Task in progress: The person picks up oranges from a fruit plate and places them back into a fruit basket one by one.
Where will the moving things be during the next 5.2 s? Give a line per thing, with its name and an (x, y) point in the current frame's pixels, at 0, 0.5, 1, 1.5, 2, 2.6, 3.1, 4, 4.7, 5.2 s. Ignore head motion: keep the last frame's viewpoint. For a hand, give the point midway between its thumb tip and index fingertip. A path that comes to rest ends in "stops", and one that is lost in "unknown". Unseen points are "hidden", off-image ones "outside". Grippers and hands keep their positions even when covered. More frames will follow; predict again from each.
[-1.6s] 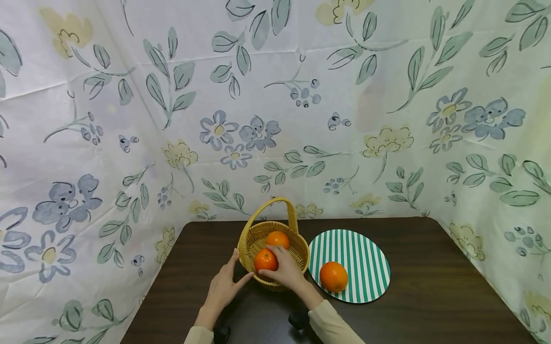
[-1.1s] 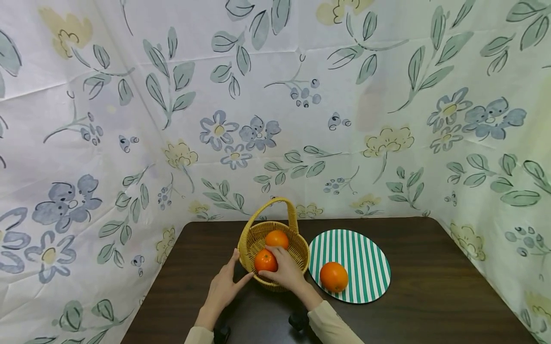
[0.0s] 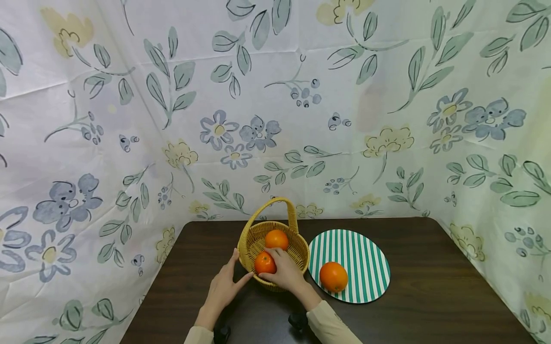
right hand: (260, 263) (260, 262) (262, 261) (267, 258) (276, 254) (287, 253) (294, 256) (313, 259) (320, 264) (322, 268)

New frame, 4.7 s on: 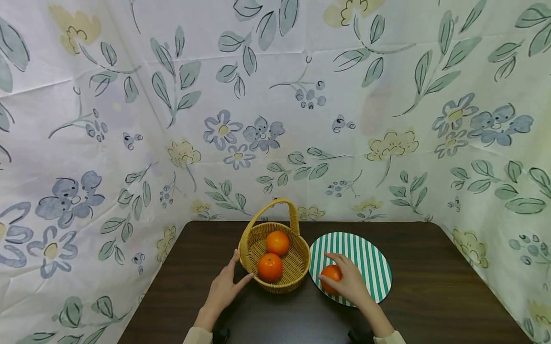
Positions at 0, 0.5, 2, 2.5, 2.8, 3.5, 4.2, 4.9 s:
orange: (333, 280) (333, 279) (332, 274) (327, 268) (325, 265) (319, 259) (312, 255) (308, 254)
right hand: (322, 267) (323, 271) (322, 269) (319, 264) (316, 261) (311, 255) (304, 251) (299, 249)

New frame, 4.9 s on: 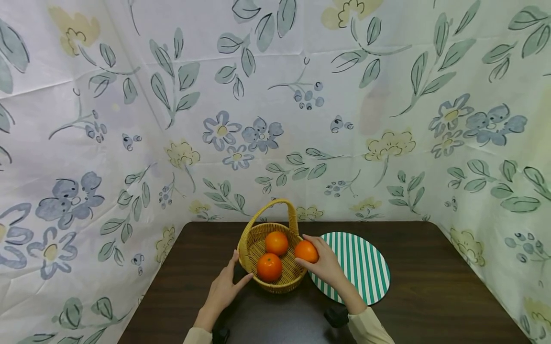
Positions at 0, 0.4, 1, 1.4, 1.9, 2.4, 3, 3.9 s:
orange: (307, 253) (303, 253) (300, 253) (297, 254) (293, 256) (291, 257) stops
right hand: (298, 249) (295, 249) (291, 249) (290, 250) (285, 252) (283, 255) stops

